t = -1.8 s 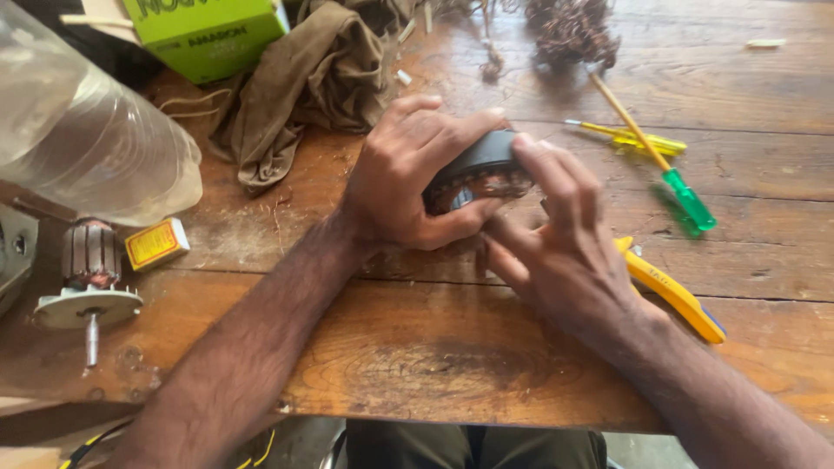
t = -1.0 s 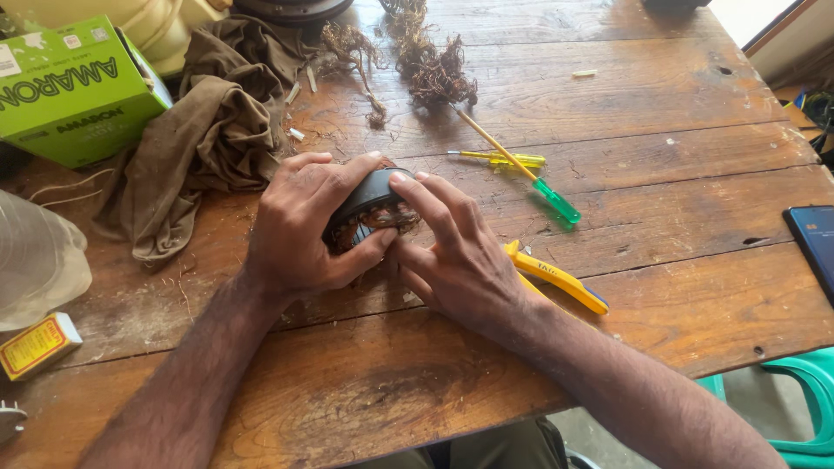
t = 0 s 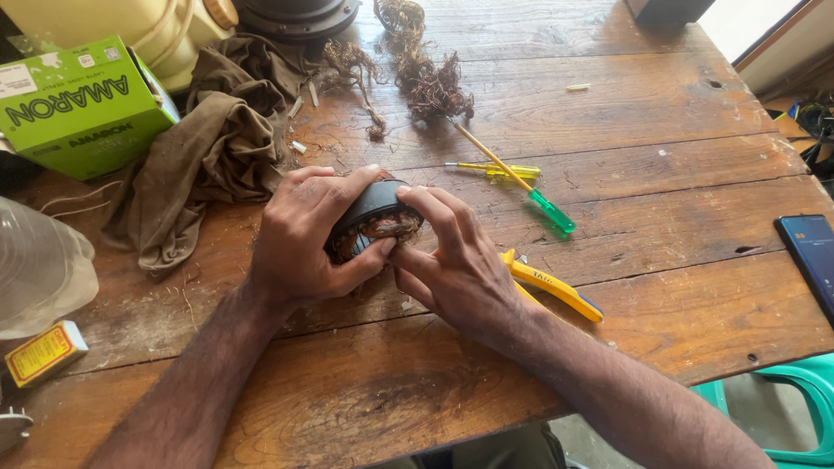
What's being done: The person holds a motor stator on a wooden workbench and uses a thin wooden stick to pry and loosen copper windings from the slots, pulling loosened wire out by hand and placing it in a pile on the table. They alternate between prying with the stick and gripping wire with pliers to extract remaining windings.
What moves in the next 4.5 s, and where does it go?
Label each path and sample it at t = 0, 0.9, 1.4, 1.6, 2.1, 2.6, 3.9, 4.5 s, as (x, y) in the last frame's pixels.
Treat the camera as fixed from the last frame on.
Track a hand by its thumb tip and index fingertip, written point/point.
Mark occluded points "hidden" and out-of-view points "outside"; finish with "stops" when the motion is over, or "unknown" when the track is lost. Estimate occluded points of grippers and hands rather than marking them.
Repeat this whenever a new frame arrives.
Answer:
long screwdriver with green handle and yellow shaft: (519, 181) (519, 181) (519, 181) (519, 181) (520, 191) (504, 195) (451, 315) (466, 287)
small yellow tester screwdriver: (498, 171) (498, 171) (498, 171) (498, 171) (507, 176) (514, 164) stops
left hand: (387, 238)/(376, 170) (392, 237)/(379, 169) (385, 245)/(367, 176) (385, 245)/(367, 180) (405, 267)/(403, 203) (402, 277)/(407, 204) (401, 288)/(378, 191) (400, 281)/(374, 188)
right hand: (393, 274)/(393, 249) (390, 271)/(392, 243) (413, 258)/(416, 245) (474, 198)/(480, 187) (525, 198)/(523, 171) (511, 204)/(510, 179) (440, 322)/(448, 304) (452, 295)/(461, 284)

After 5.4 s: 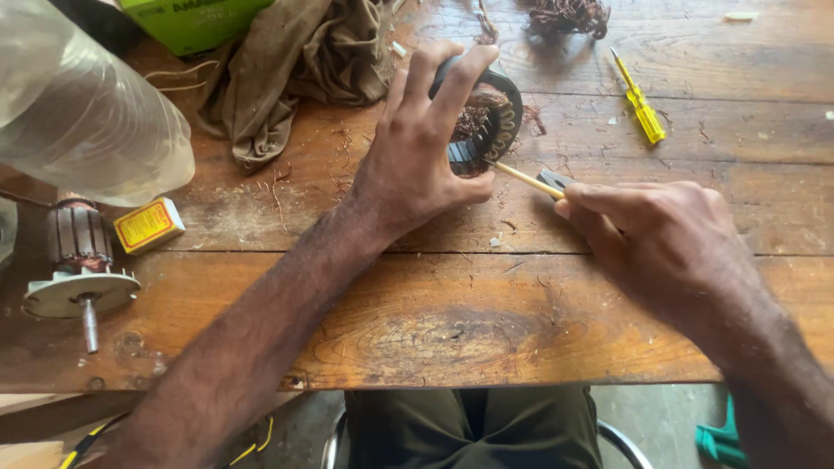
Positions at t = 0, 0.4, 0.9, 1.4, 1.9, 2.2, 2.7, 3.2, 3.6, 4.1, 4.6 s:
grey motor stator with copper windings: (478, 117) (474, 122) (486, 130) (478, 151) (471, 162) (471, 160) (474, 151) (475, 140) (467, 143) stops
long screwdriver with green handle and yellow shaft: (571, 199) (573, 222) (587, 261) (555, 284) (570, 304) (569, 300) (572, 299) (576, 290) (569, 286) (564, 292) (562, 292)
left hand: (491, 171)/(485, 51) (493, 176)/(481, 53) (486, 192)/(504, 83) (482, 124)/(465, 88) (462, 112)/(492, 116) (451, 124)/(466, 111) (455, 94)/(472, 123) (457, 134)/(463, 135) (455, 154)/(450, 149) (464, 149)/(437, 144) (456, 149)/(447, 143)
right hand: (552, 215)/(563, 212) (556, 227)/(558, 213) (595, 287)/(600, 250) (564, 316)/(573, 290) (578, 331)/(591, 308) (577, 328)/(590, 305) (582, 327)/(596, 305) (584, 320)/(600, 295) (578, 316)/(592, 293) (573, 319)/(584, 293) (573, 321)/(584, 298)

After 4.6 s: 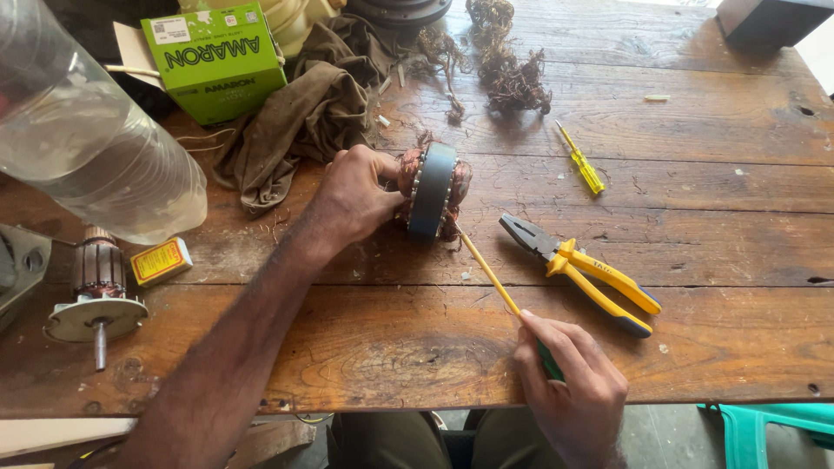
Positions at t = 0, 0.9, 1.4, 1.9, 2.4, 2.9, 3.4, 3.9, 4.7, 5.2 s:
grey motor stator with copper windings: (433, 190) (435, 202) (429, 204) (420, 207) (436, 186) (439, 192) (444, 197) (436, 196) (459, 167) (460, 171)
long screwdriver with green handle and yellow shaft: (515, 310) (516, 316) (514, 317) (568, 200) (533, 164) stops
loose tuft of copper wire: hidden hidden hidden hidden hidden hidden (430, 131) (349, 104) (417, 88) (405, 89)
left hand: (425, 195)/(419, 190) (446, 194)/(441, 179) (439, 202)/(433, 180) (434, 194)/(426, 185) (455, 172)/(443, 170) (456, 167)/(459, 135) (436, 154)/(421, 114) (388, 119)/(385, 104) (441, 141)/(422, 112) (454, 160)/(446, 127)
right hand: (525, 334)/(530, 312) (526, 339)/(531, 316) (524, 340)/(529, 317) (569, 210)/(569, 195) (471, 151)/(462, 115) (447, 232)/(445, 143) (451, 238)/(457, 150) (427, 242)/(446, 157) (465, 190)/(480, 140) (466, 193)/(476, 139)

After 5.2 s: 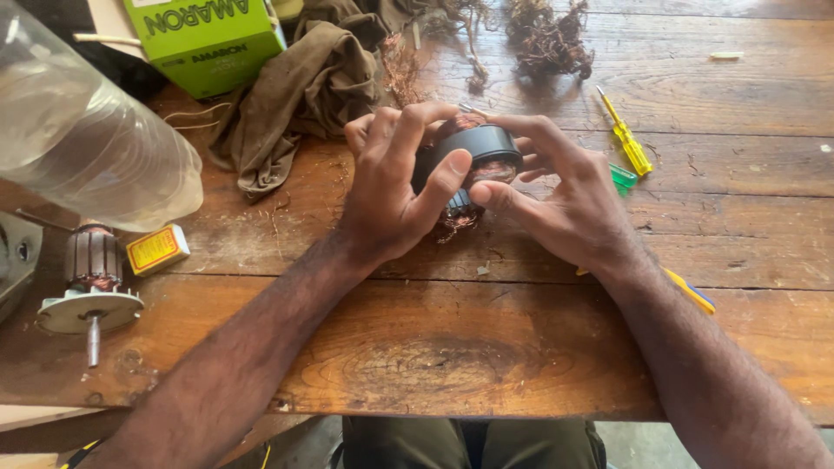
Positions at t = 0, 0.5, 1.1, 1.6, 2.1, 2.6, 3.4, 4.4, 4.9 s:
grey motor stator with copper windings: (469, 167) (452, 170) (461, 146) (463, 145) (461, 141) (451, 160) (459, 154) (458, 158) (457, 161)
loose tuft of copper wire: (399, 65) (521, 99) (609, 194) stops
left hand: (460, 156)/(453, 111) (422, 121)/(423, 101) (463, 159)/(452, 88) (463, 156)/(452, 90) (466, 169)/(452, 92) (447, 154)/(432, 119) (457, 145)/(438, 114) (459, 150)/(438, 119) (457, 153)/(439, 122)
right hand: (476, 196)/(492, 124) (507, 167)/(505, 146) (472, 215)/(470, 187) (480, 199)/(474, 182) (474, 215)/(474, 181) (464, 218)/(461, 196) (462, 217)/(451, 174) stops

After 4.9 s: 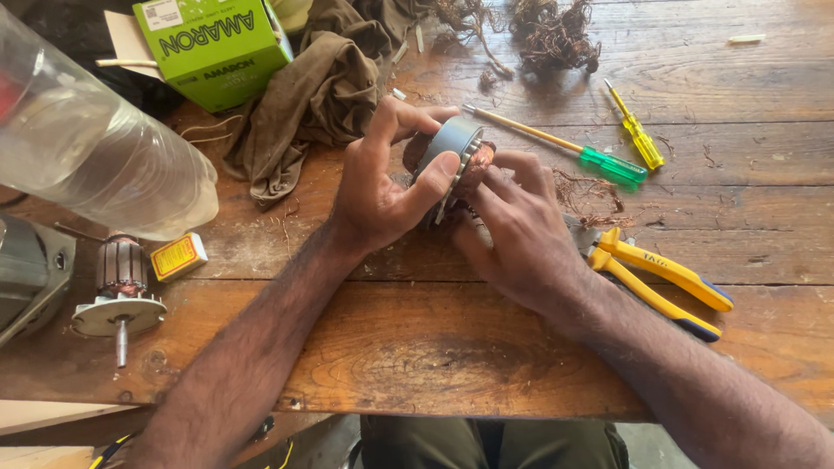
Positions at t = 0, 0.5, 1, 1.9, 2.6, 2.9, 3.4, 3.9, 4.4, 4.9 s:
grey motor stator with copper windings: (450, 165) (449, 164) (451, 162) (451, 162) (450, 162) (447, 186) (442, 183) (434, 184) (425, 176) (428, 185)
loose tuft of copper wire: (586, 201) (586, 201) (586, 201) (586, 201) (586, 201) (582, 151) (440, 79) (408, 79) stops
left hand: (448, 159)/(429, 129) (450, 158)/(429, 127) (450, 155)/(431, 123) (451, 158)/(432, 124) (449, 156)/(430, 124) (420, 141)/(406, 133) (399, 126)/(385, 133) (420, 144)/(427, 127) (424, 177)/(430, 118) (429, 183)/(436, 124)
right hand: (463, 225)/(451, 175) (452, 213)/(455, 170) (455, 214)/(455, 157) (463, 218)/(459, 181) (462, 225)/(458, 190) (465, 207)/(459, 172) (514, 151)/(502, 131) (515, 150)/(513, 128) (528, 170)/(533, 152) (575, 180)/(581, 166)

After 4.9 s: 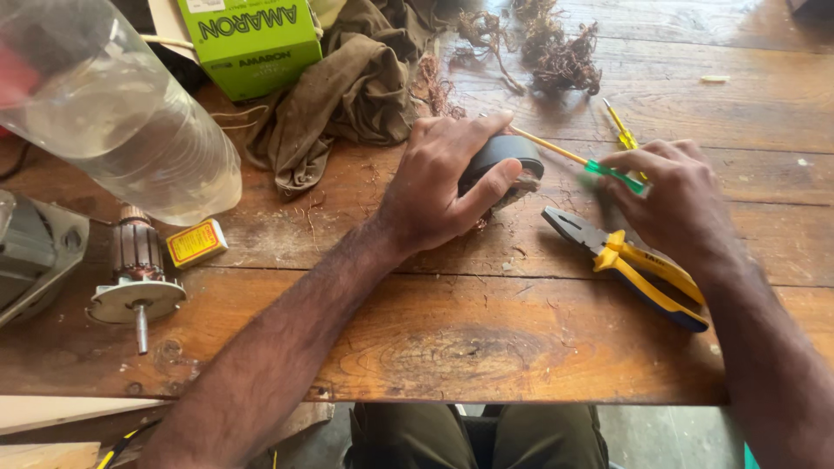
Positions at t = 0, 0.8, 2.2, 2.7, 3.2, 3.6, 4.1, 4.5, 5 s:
grey motor stator with copper windings: (500, 172) (507, 162) (503, 91) (497, 63) (486, 78) (499, 81) (490, 90) (483, 82) (485, 82)
long screwdriver with green handle and yellow shaft: (577, 159) (617, 275) (628, 231) (616, 222) (600, 215) (595, 194) (591, 200) (588, 196) (582, 198)
left hand: (510, 167)/(508, 119) (524, 178)/(512, 114) (516, 71)/(515, 69) (502, 36)/(512, 47) (487, 40)/(502, 52) (493, 37)/(514, 51) (478, 44)/(499, 55) (463, 29)/(490, 43) (461, 28)/(487, 42)
right hand: (603, 181)/(606, 170) (659, 292)/(664, 267) (638, 234)/(588, 177) (647, 217)/(586, 169) (633, 183)/(579, 175) (626, 189)/(585, 157) (589, 203)/(572, 171) (612, 202)/(581, 166) (588, 198)/(570, 161)

